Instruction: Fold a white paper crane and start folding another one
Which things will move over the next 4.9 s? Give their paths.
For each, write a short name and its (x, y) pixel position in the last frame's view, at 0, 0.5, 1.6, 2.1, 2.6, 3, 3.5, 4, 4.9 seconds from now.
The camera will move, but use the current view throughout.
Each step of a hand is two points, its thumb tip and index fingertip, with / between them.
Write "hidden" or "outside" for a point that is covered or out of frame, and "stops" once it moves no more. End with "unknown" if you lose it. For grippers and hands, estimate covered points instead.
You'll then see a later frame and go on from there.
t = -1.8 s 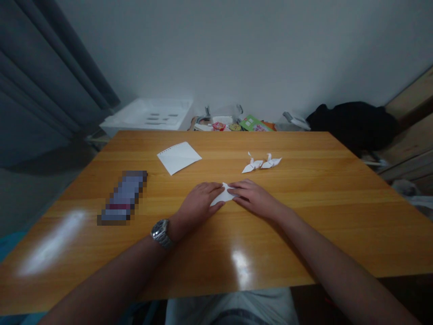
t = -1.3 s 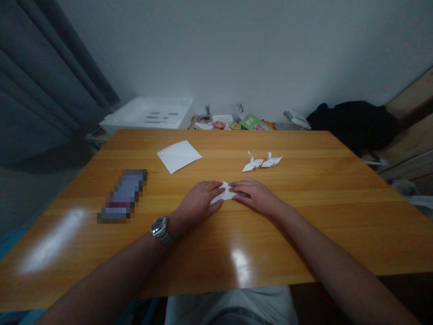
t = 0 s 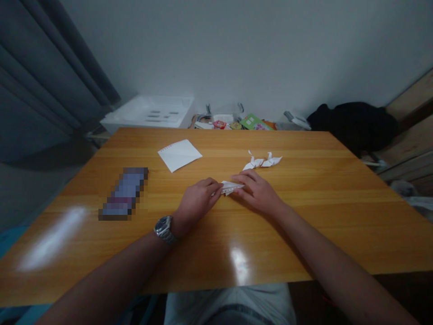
partly folded white paper: (229, 188) (225, 187) (228, 186) (223, 190) (222, 198) (223, 198) (225, 196) (227, 192) (223, 193)
left hand: (222, 191)/(223, 188) (219, 188)/(218, 187) (221, 190)/(221, 189) (217, 188)/(219, 186) (220, 192)/(220, 194) (218, 193)/(220, 192) (220, 192)/(224, 182) (223, 192)/(224, 181) (219, 186)/(217, 175)
right hand: (236, 191)/(230, 180) (234, 198)/(227, 186) (230, 196)/(227, 191) (230, 197)/(231, 196) (230, 199)/(229, 196) (228, 202)/(228, 197) (235, 196)/(225, 193) (237, 195)/(229, 193) (243, 190)/(237, 192)

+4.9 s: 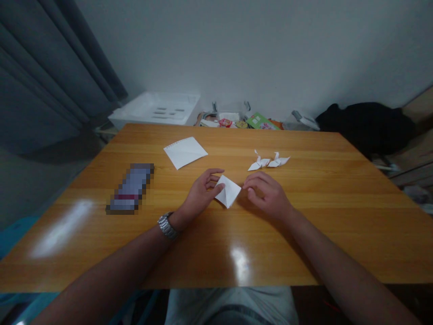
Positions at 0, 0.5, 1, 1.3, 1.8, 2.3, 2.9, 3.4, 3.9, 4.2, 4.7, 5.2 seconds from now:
partly folded white paper: (228, 191) (230, 197) (229, 202) (231, 207) (230, 211) (229, 207) (226, 202) (230, 197) (235, 209) (239, 201) (233, 193) (235, 197)
left hand: (224, 185)/(222, 173) (229, 190)/(229, 180) (230, 186)/(228, 189) (233, 191)/(230, 195) (233, 193)/(230, 197) (232, 190)/(229, 194) (227, 184)/(225, 189) (227, 184)/(224, 190) (235, 196)/(232, 200) (231, 192)/(228, 197) (226, 186)/(223, 193) (227, 195)/(231, 186)
right hand: (249, 189)/(243, 191) (237, 194)/(234, 192) (236, 196)/(234, 196) (235, 194)/(234, 198) (235, 196)/(234, 201) (234, 195)/(233, 201) (235, 195)/(235, 204) (240, 191)/(240, 200) (238, 192)/(236, 197) (241, 187)/(241, 191) (242, 189)/(238, 190) (241, 189)/(236, 190)

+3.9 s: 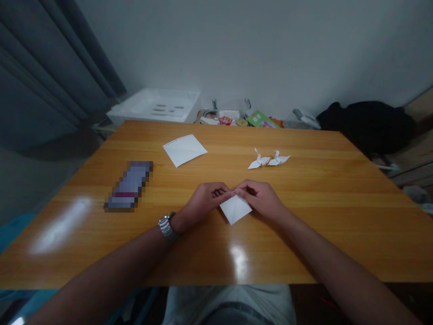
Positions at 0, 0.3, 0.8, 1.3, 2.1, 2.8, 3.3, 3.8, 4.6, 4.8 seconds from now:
partly folded white paper: (235, 208) (238, 200) (232, 192) (234, 196) (231, 193) (233, 193) (234, 192) (234, 192) (236, 191) (231, 189)
left hand: (234, 194)/(231, 198) (230, 191)/(228, 196) (226, 184)/(222, 191) (226, 194)/(231, 185) (229, 200)/(224, 188) (229, 212)/(236, 199) (226, 217)/(237, 206) (228, 216)/(238, 205) (229, 211)/(237, 196) (228, 207)/(234, 191)
right hand: (237, 191)/(235, 195) (241, 186)/(240, 189) (241, 187)/(237, 188) (240, 187)/(236, 188) (237, 197)/(231, 186) stops

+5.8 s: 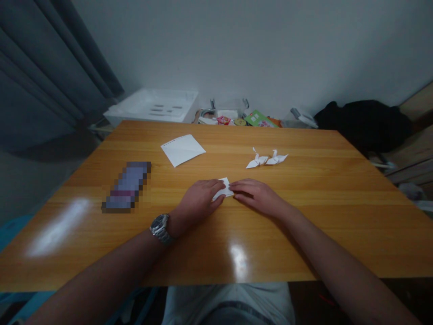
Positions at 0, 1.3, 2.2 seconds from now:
partly folded white paper: (223, 189) (226, 191) (235, 195)
left hand: (224, 196)/(225, 187) (227, 200)/(230, 188) (230, 210)/(234, 204)
right hand: (237, 197)/(228, 190) (236, 193)/(231, 194) (238, 189)/(237, 190)

